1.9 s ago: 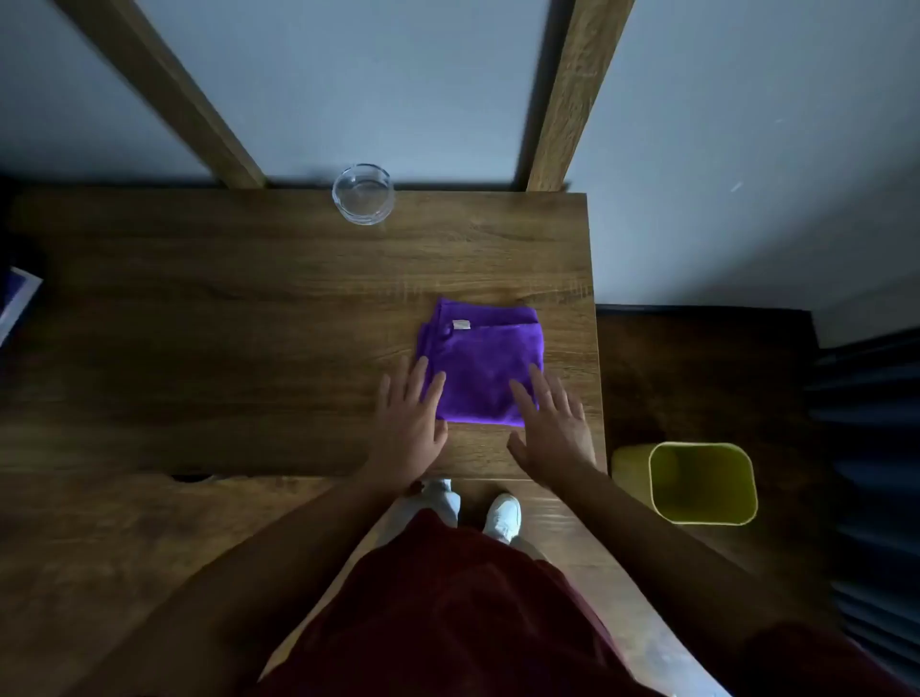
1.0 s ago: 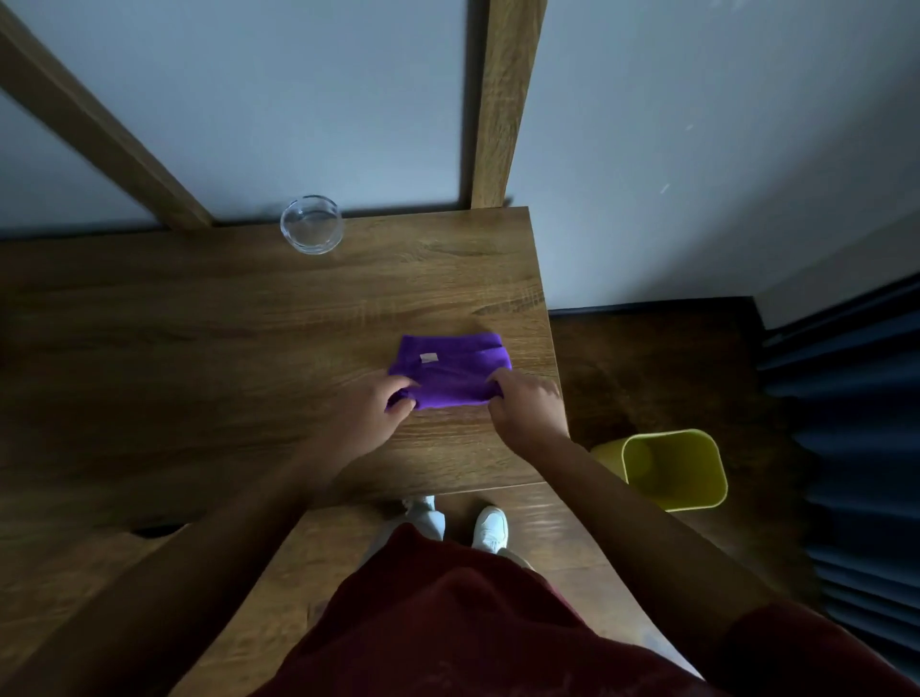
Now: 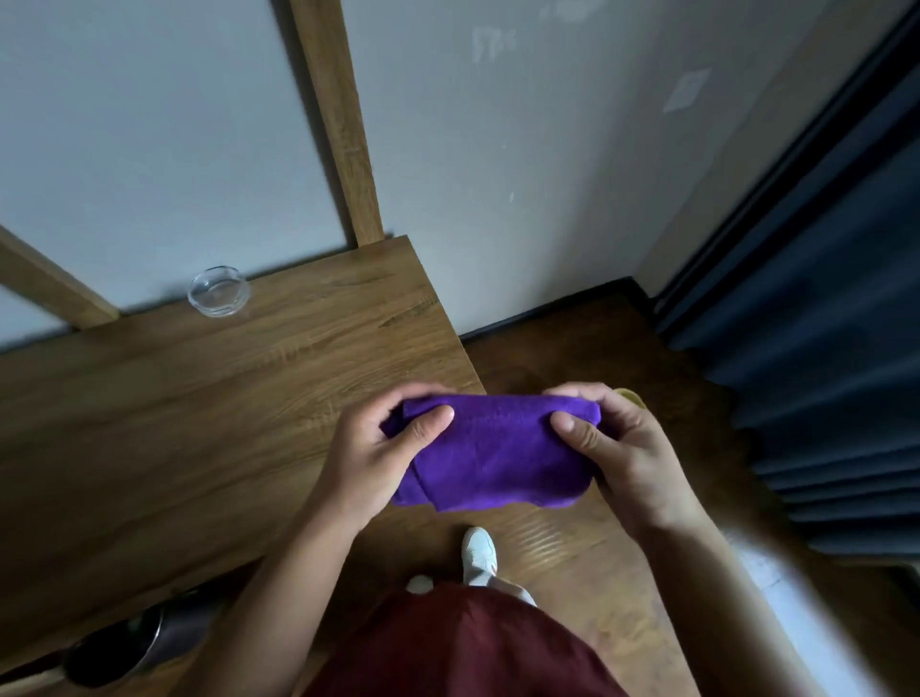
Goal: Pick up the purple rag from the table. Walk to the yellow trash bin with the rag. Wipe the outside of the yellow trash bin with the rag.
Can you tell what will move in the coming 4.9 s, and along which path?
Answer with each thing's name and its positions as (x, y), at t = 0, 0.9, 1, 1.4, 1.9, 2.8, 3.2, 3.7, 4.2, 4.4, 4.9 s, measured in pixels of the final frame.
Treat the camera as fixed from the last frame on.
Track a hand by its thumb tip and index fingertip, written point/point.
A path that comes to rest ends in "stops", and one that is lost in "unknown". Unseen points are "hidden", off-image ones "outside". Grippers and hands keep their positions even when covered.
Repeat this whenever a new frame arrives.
purple rag: (493, 451) (764, 666) (830, 693) outside outside (789, 422) (699, 456) (678, 463) (681, 471) (686, 474) (691, 482)
yellow trash bin: (628, 398) (628, 398) (628, 398) (628, 398) (628, 398) (628, 398) (628, 398) (628, 398) (628, 398) (628, 398) (607, 434)
left hand: (449, 408)/(454, 392) (754, 621)/(769, 612) (821, 644)/(828, 634) outside (898, 456)/(910, 441) (779, 408)/(777, 402) (683, 445)/(685, 441) (663, 450)/(670, 447) (661, 455)/(657, 448) (643, 452)/(637, 444) (612, 461)/(633, 447)
right hand: (559, 415)/(547, 397) outside/(820, 665) outside/(893, 677) outside outside (812, 417)/(801, 410) (718, 462)/(712, 449) (697, 463)/(692, 451) (688, 463)/(690, 456) (690, 465)/(692, 460) (693, 469)/(696, 467)

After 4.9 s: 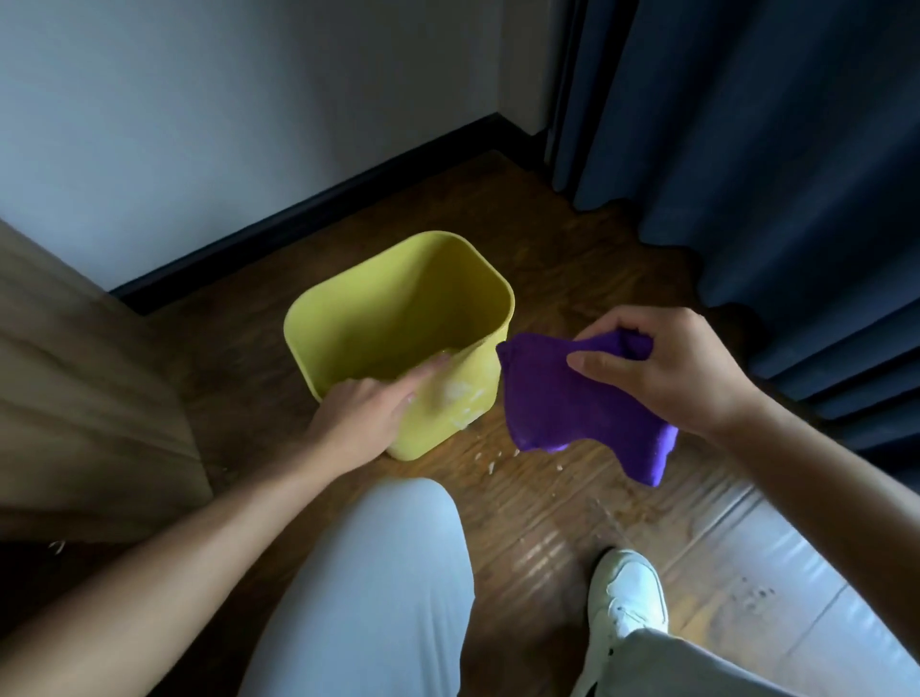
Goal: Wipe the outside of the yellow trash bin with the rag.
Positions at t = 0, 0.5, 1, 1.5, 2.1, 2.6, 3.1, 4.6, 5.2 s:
purple rag: (578, 398) (616, 392) (501, 358) (556, 403) (561, 383) (551, 395) (609, 451) (625, 444) (620, 419)
yellow trash bin: (405, 339) (492, 405) (497, 435) (490, 428) (488, 421) (485, 415) (491, 415) (511, 391) (500, 396)
left hand: (408, 396)/(445, 350) (431, 366)/(444, 327) (427, 382)/(439, 345) (427, 385)/(438, 347) (423, 386)/(432, 349) (419, 381)/(429, 346) (417, 374)/(427, 343) (456, 411)/(468, 353) (473, 404)/(476, 335)
right hand: (572, 358)/(579, 350) (620, 342)/(629, 335) (471, 393)/(480, 362) (540, 411)/(557, 373) (559, 369)/(575, 332) (537, 409)/(552, 377) (605, 434)/(619, 406) (625, 427)/(642, 395) (626, 408)/(636, 373)

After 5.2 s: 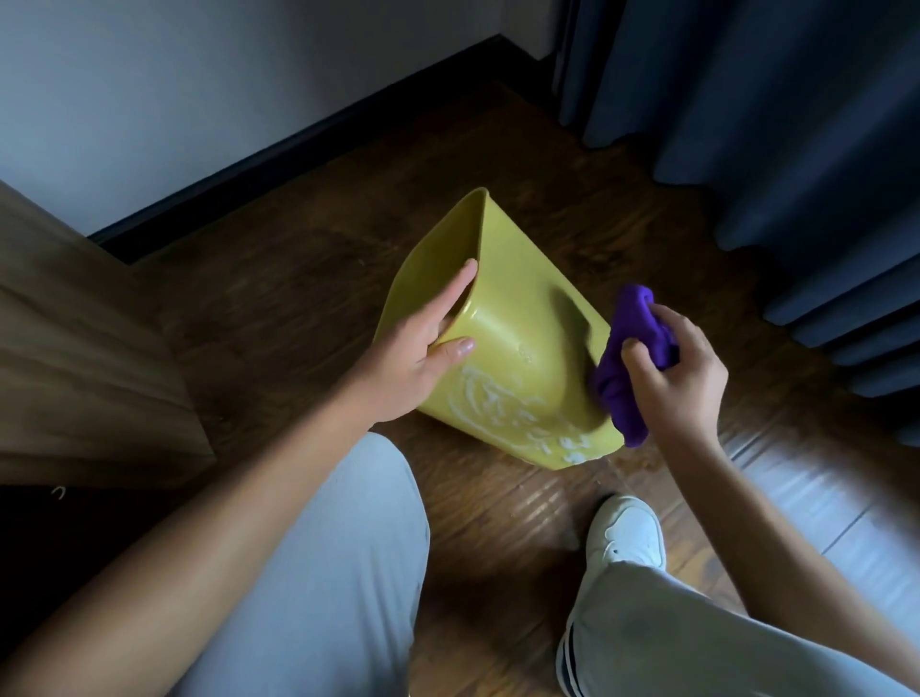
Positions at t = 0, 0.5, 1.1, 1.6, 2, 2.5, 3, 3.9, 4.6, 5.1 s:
purple rag: (627, 359) (540, 315) (661, 405) (554, 330) (669, 391) (675, 378) (670, 373) (674, 370) (691, 379) (552, 282)
yellow trash bin: (499, 338) (518, 337) (516, 335) (507, 340) (512, 336) (516, 337) (518, 333) (519, 364) stops
left hand: (468, 341)/(471, 265) (470, 289)/(460, 237) (468, 295)/(460, 243) (458, 291)/(452, 242) (454, 269)/(445, 228) (482, 301)/(497, 220) (481, 342)/(472, 250) (457, 308)/(462, 251) (455, 320)/(454, 250) (444, 314)/(441, 253)
right hand: (634, 346)/(646, 310) (548, 298)/(556, 271) (686, 360)/(681, 369) (555, 315)/(567, 288) (702, 350)/(710, 354) (708, 332)/(703, 332) (707, 330)/(702, 328) (713, 333)/(698, 323) (744, 346)/(728, 336) (566, 227)/(555, 221)

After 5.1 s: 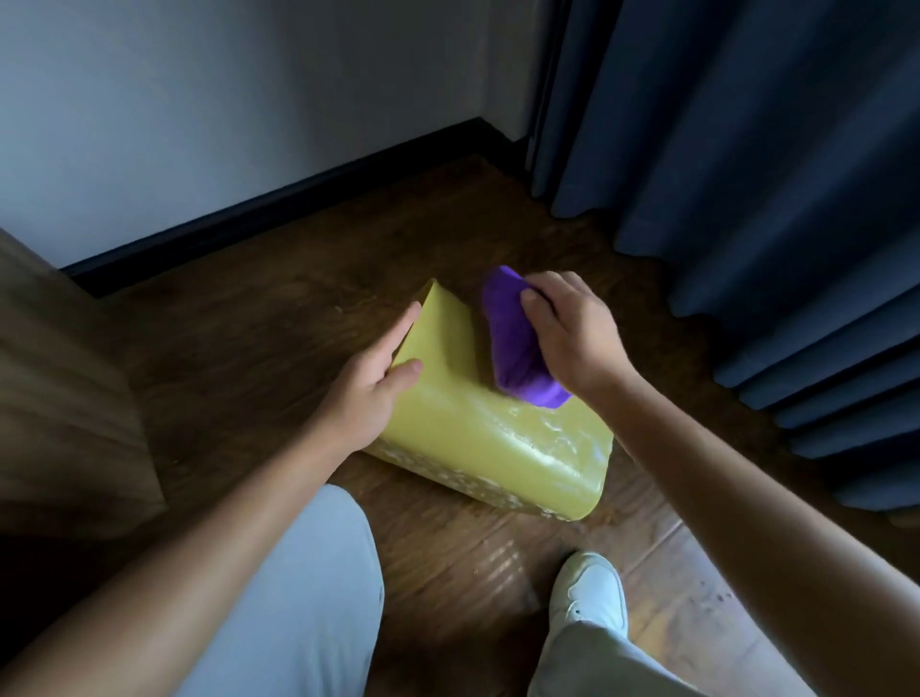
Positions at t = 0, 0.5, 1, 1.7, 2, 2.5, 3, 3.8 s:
purple rag: (517, 341) (482, 340) (603, 414) (477, 351) (569, 388) (626, 448) (456, 355) (607, 463)
yellow trash bin: (484, 412) (474, 407) (471, 406) (476, 397) (464, 392) (485, 395) (497, 388) (480, 384)
left hand: (415, 365)/(416, 308) (408, 356)/(406, 313) (403, 353)/(406, 309) (394, 347)/(394, 311) (391, 343)/(392, 309) (394, 343)/(394, 308) (409, 340)/(410, 305) (384, 335)/(384, 301)
right hand: (530, 292)/(521, 286) (470, 363)/(487, 319) (600, 414)/(619, 392) (464, 385)/(477, 344) (557, 405)/(577, 376) (638, 428)/(657, 415) (441, 407)/(446, 348) (594, 457)/(626, 423)

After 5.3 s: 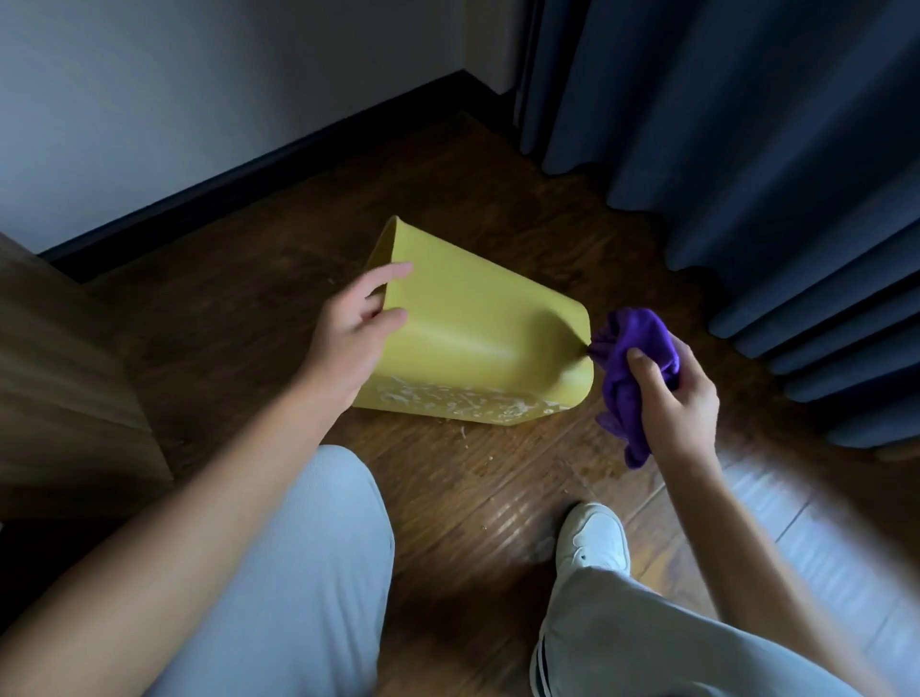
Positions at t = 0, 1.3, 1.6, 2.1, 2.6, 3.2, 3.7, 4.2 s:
purple rag: (632, 381) (624, 385) (627, 386) (623, 387) (623, 390) (596, 343) (456, 285) (569, 406)
yellow trash bin: (469, 331) (435, 339) (441, 344) (454, 363) (451, 341) (456, 380) (445, 389) (451, 377)
left hand: (399, 317)/(411, 267) (404, 330)/(395, 305) (395, 368)/(417, 318) (464, 286)/(473, 229) (427, 305)/(450, 263) (419, 314)/(428, 269) (406, 321)/(411, 280) (405, 317)/(410, 278)
right hand: (638, 354)/(650, 328) (630, 361)/(643, 339) (635, 362)/(648, 341) (630, 367)/(642, 345) (630, 370)/(642, 346) (608, 329)/(613, 296) (424, 313)/(439, 263) (566, 381)/(571, 362)

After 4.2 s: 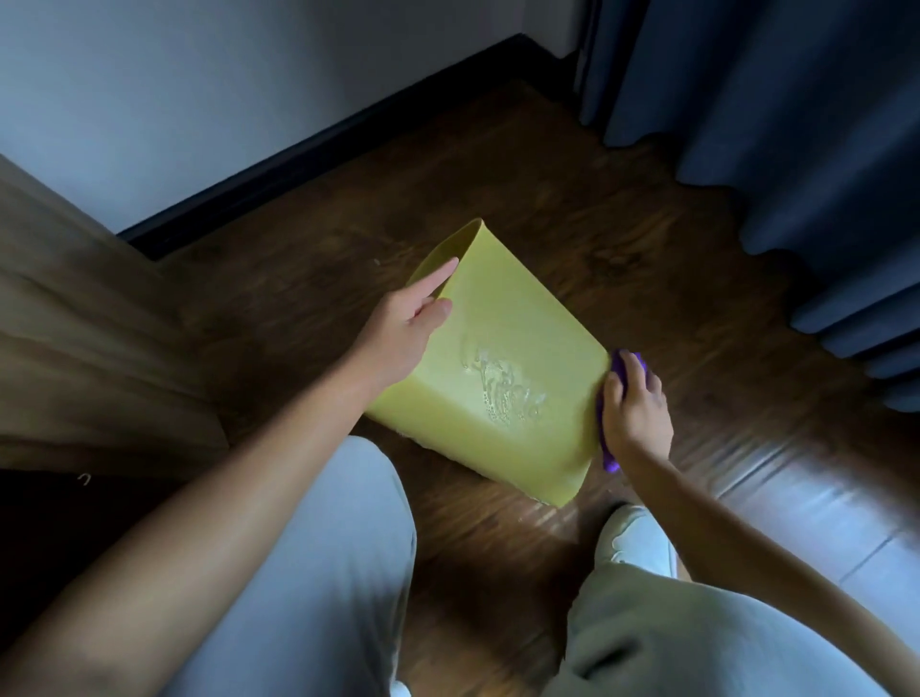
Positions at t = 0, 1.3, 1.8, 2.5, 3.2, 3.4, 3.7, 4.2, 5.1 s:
purple rag: (618, 402) (620, 409) (496, 325) (602, 436) (581, 446) (599, 477) (625, 373) (628, 374) (645, 388)
yellow trash bin: (489, 366) (490, 370) (497, 362) (495, 352) (492, 337) (485, 332) (478, 330) (463, 333) (474, 321)
left hand: (443, 302)/(450, 261) (430, 300)/(440, 266) (432, 320)/(452, 279) (412, 312)/(423, 282) (420, 311)/(415, 279) (411, 312)/(402, 272) (440, 312)/(429, 273) (450, 362)/(441, 280) (452, 318)/(449, 255)
right hand: (615, 375)/(623, 355) (606, 410)/(623, 381) (485, 349)/(498, 285) (591, 451)/(600, 418) (562, 436)/(582, 393) (573, 452)/(582, 420) (616, 352)/(621, 297) (621, 350)/(620, 292) (638, 360)/(639, 308)

